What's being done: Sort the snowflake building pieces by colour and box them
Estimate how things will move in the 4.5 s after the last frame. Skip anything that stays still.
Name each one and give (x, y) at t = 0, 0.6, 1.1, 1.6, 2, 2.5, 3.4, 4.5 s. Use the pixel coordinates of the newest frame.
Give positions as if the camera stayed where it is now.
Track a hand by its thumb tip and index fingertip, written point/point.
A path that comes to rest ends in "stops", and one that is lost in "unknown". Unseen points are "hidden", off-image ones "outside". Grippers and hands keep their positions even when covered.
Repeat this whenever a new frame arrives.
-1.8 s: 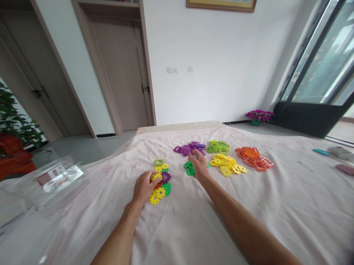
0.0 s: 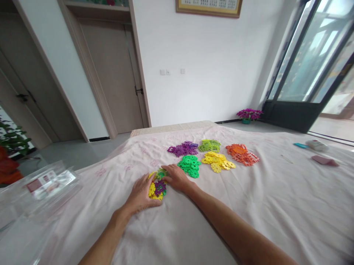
lime green square piece: (161, 174) (191, 147) (205, 144) hidden hidden hidden hidden hidden
purple square piece: (160, 187) (159, 183) (160, 182) (159, 182) (160, 177) hidden hidden hidden
yellow snowflake disc: hidden hidden (166, 180) (166, 180) (166, 180) (166, 180) (165, 178) (208, 156)
yellow snowflake disc: (158, 196) (159, 191) (159, 188) stops
left hand: (159, 201)/(155, 174) (160, 190)/(157, 175) (141, 175)/(142, 172) (141, 179)/(145, 176) stops
right hand: (163, 179)/(161, 168) (192, 149)/(191, 150) (206, 148)/(203, 144) (160, 187)/(157, 178) (164, 177)/(164, 181) unknown

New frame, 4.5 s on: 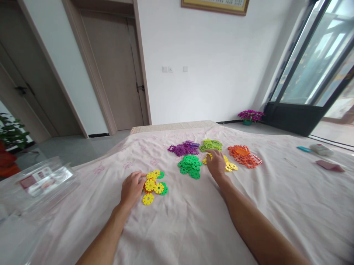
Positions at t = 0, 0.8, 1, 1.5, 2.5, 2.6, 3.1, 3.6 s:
yellow snowflake disc: (159, 188) (158, 189) (159, 187) (199, 154) hidden hidden hidden hidden
yellow snowflake disc: (150, 185) (150, 185) (150, 185) (150, 185) (150, 185) (150, 185) (151, 190) (162, 179)
right hand: (209, 155)/(205, 152) (158, 195)/(157, 188) (162, 188)/(160, 188) (203, 154)/(200, 151) (193, 163)/(186, 161) (183, 170)/(176, 169) (155, 200)/(152, 196) (167, 180)/(165, 181)

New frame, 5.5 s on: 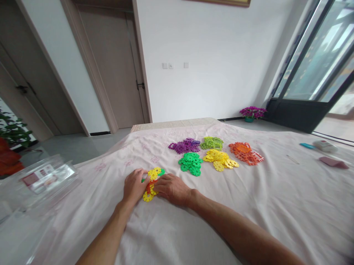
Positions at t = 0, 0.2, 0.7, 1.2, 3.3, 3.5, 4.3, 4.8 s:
yellow snowflake disc: (153, 188) (155, 188) (199, 153) (220, 153) hidden hidden hidden hidden
orange square piece: (149, 188) (149, 188) (149, 188) (149, 188) (245, 151) hidden hidden hidden
yellow snowflake disc: (153, 174) (153, 174) (153, 174) (153, 174) (153, 174) (153, 174) (161, 177) (162, 177)
left hand: (147, 176)/(148, 173) (147, 176)/(148, 173) (147, 176)/(148, 173) (147, 176)/(148, 173) (145, 177)/(147, 173) (146, 177)/(148, 173) (150, 179)/(155, 174) (145, 177)/(149, 173)
right hand: (156, 195)/(154, 192) (159, 190)/(156, 190) (202, 152)/(199, 151) (221, 153)/(219, 148) (243, 153)/(241, 146) (216, 150)/(211, 146) (167, 187)/(162, 180) (167, 191)/(167, 182)

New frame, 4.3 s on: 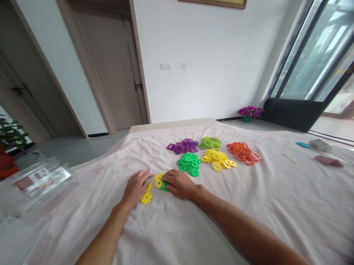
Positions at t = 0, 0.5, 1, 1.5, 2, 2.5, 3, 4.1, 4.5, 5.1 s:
green snowflake disc: hidden (167, 185) (184, 161) (183, 164) hidden hidden hidden hidden hidden hidden
green snowflake disc: (164, 174) (164, 174) (164, 174) (164, 174) (168, 180) (178, 170) (182, 170) hidden hidden hidden
yellow snowflake disc: (159, 173) (159, 173) (159, 173) (159, 173) (159, 173) (159, 173) (159, 173) (166, 178) (197, 153) (219, 151)
right hand: (165, 188)/(160, 182) (165, 192)/(165, 183) (184, 162)/(183, 166) (183, 166)/(180, 166) (166, 187)/(166, 178) (178, 167)/(178, 169) (184, 171)/(180, 170) (169, 181)/(165, 181) (200, 153)/(196, 150) (220, 152)/(217, 146)

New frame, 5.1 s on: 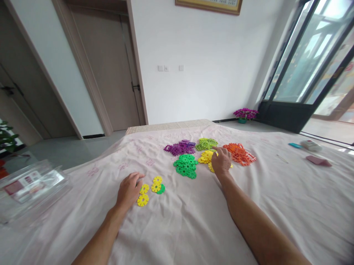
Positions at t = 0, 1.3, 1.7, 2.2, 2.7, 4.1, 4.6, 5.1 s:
yellow snowflake disc: (156, 187) (155, 195) (174, 168) (217, 155) hidden hidden hidden hidden
yellow snowflake disc: (158, 180) (158, 180) (158, 180) (158, 180) (158, 180) (194, 156) (215, 153) hidden
right hand: (216, 153)/(213, 147) (156, 201)/(155, 196) (176, 167)/(174, 166) (218, 152)/(216, 150) (199, 155)/(193, 153) (196, 154)/(192, 152) (217, 152)/(213, 148) (164, 192)/(161, 188)

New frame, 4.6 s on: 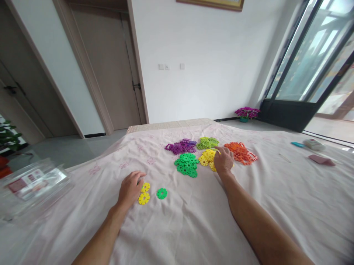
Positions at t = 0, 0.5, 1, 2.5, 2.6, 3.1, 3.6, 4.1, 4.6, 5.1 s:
green snowflake disc: hidden hidden hidden (156, 183) (156, 182) (169, 172) (191, 158) hidden hidden hidden
yellow snowflake disc: (144, 198) (144, 198) (144, 198) (161, 191) (161, 191) (161, 191) (161, 191) (161, 191) (183, 169) (200, 153)
right hand: (218, 151)/(214, 147) (165, 191)/(161, 186) (163, 186)/(165, 189) (162, 187)/(154, 182) (162, 188)/(154, 186) (173, 173)/(167, 170) (193, 156)/(189, 151) (165, 193)/(161, 185) (163, 187)/(163, 189) (203, 150)/(201, 149)

